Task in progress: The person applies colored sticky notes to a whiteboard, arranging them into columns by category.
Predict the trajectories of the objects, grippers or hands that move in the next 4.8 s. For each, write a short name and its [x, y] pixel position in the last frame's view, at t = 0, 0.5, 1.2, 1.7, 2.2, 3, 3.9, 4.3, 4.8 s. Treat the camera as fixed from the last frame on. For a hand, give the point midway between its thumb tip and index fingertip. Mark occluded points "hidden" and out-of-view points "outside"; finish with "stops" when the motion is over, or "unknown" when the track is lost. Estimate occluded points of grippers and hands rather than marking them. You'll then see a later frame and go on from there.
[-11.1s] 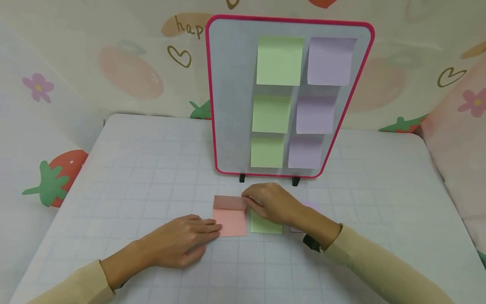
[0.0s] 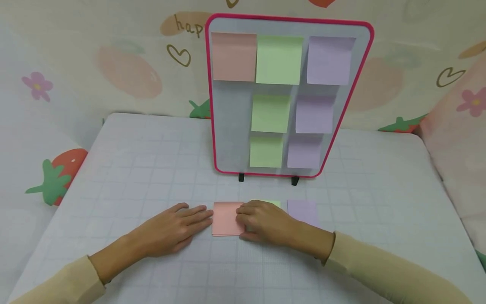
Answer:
pink sticky note: [228, 218] [228, 218] [228, 215] [228, 212] [228, 212] [227, 205] [224, 191] [219, 183] [218, 151]
right hand: [239, 225] [240, 223] [242, 218] [240, 214] [240, 212] [237, 199] [235, 182] [233, 175] [231, 154]

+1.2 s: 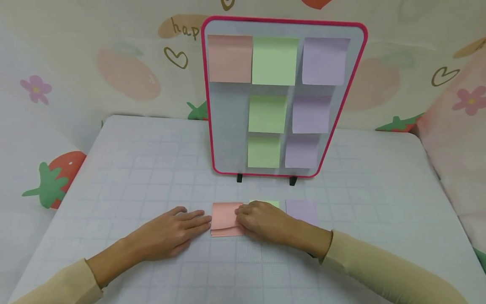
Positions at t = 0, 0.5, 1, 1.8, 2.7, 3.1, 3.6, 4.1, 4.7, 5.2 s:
pink sticky note: [226, 215] [227, 213] [227, 212] [225, 205] [222, 192] [217, 184] [215, 152] [222, 120] [227, 114] [228, 117]
right hand: [241, 218] [239, 214] [238, 212] [235, 200] [233, 183] [230, 176] [228, 155] [234, 128] stops

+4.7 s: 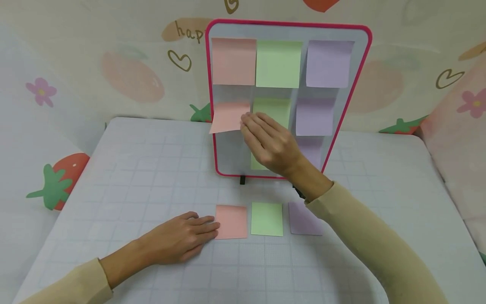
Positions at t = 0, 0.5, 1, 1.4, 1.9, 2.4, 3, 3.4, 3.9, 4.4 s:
left hand: [210, 232] [211, 233] [212, 234] [211, 234] [212, 207] [211, 124] [213, 118] stops

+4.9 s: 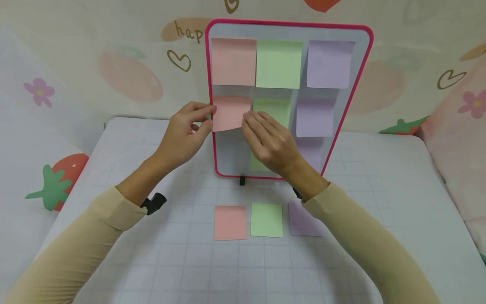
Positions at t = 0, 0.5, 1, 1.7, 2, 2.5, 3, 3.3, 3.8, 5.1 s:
left hand: [214, 118] [216, 119] [217, 116] [220, 121] [220, 122] [211, 131] [209, 183] [212, 208] [210, 227] unknown
right hand: [242, 125] [243, 127] [227, 128] [240, 122] [239, 120] [247, 125] [247, 171] [242, 198] [241, 215] [239, 222]

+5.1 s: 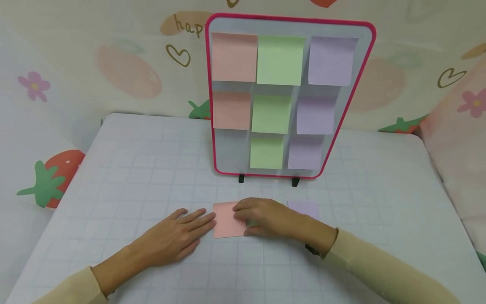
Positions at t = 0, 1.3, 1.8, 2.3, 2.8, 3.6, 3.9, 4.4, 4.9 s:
pink sticky note: [229, 220] [230, 218] [229, 214] [228, 214] [228, 213] [228, 205] [229, 192] [227, 157] [231, 152]
right hand: [238, 220] [238, 217] [236, 217] [236, 215] [236, 210] [235, 197] [236, 185] [237, 160] [240, 156]

